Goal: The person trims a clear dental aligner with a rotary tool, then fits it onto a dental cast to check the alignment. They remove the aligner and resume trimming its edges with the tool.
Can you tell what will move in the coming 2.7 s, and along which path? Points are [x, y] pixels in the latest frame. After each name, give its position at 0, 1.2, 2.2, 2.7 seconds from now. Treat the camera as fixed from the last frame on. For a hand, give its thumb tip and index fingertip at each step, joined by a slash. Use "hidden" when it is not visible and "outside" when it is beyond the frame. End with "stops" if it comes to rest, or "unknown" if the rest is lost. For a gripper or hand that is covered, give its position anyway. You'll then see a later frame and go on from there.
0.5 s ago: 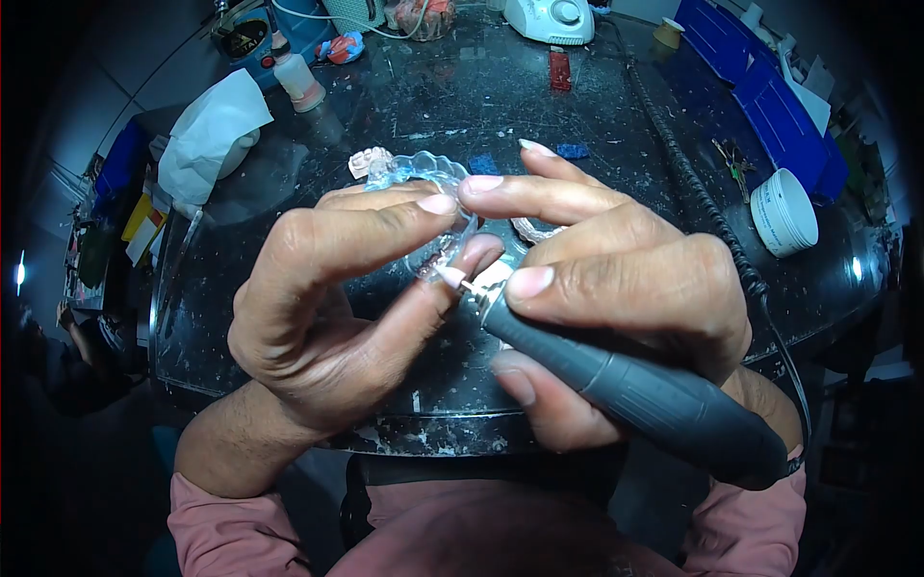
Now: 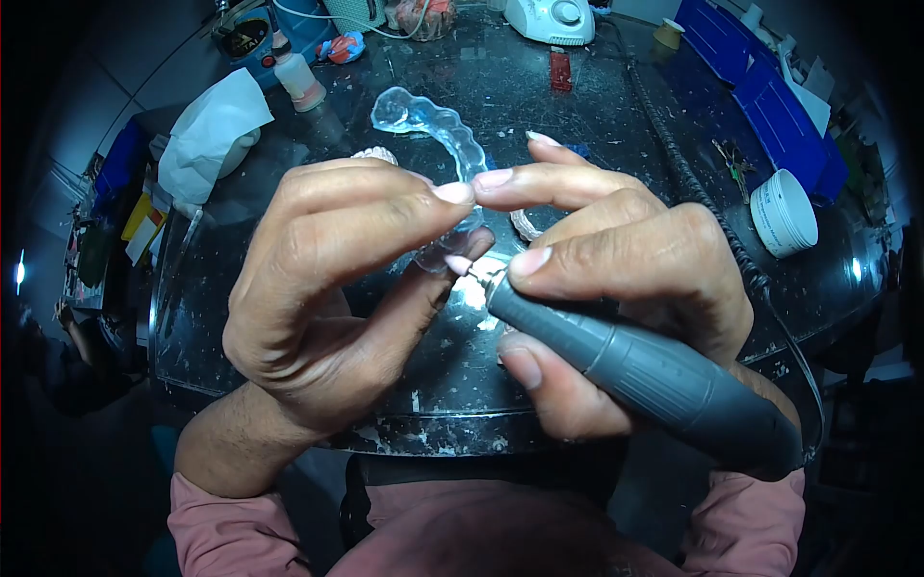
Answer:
clear dental aligner: [450, 151] [453, 228] [449, 200] [461, 151]
dark gray rotary tool: [635, 372] [621, 399] [634, 382] [640, 379]
right hand: [508, 333]/[539, 288] [500, 364]/[485, 305] [507, 353]/[515, 303] [505, 356]/[537, 270]

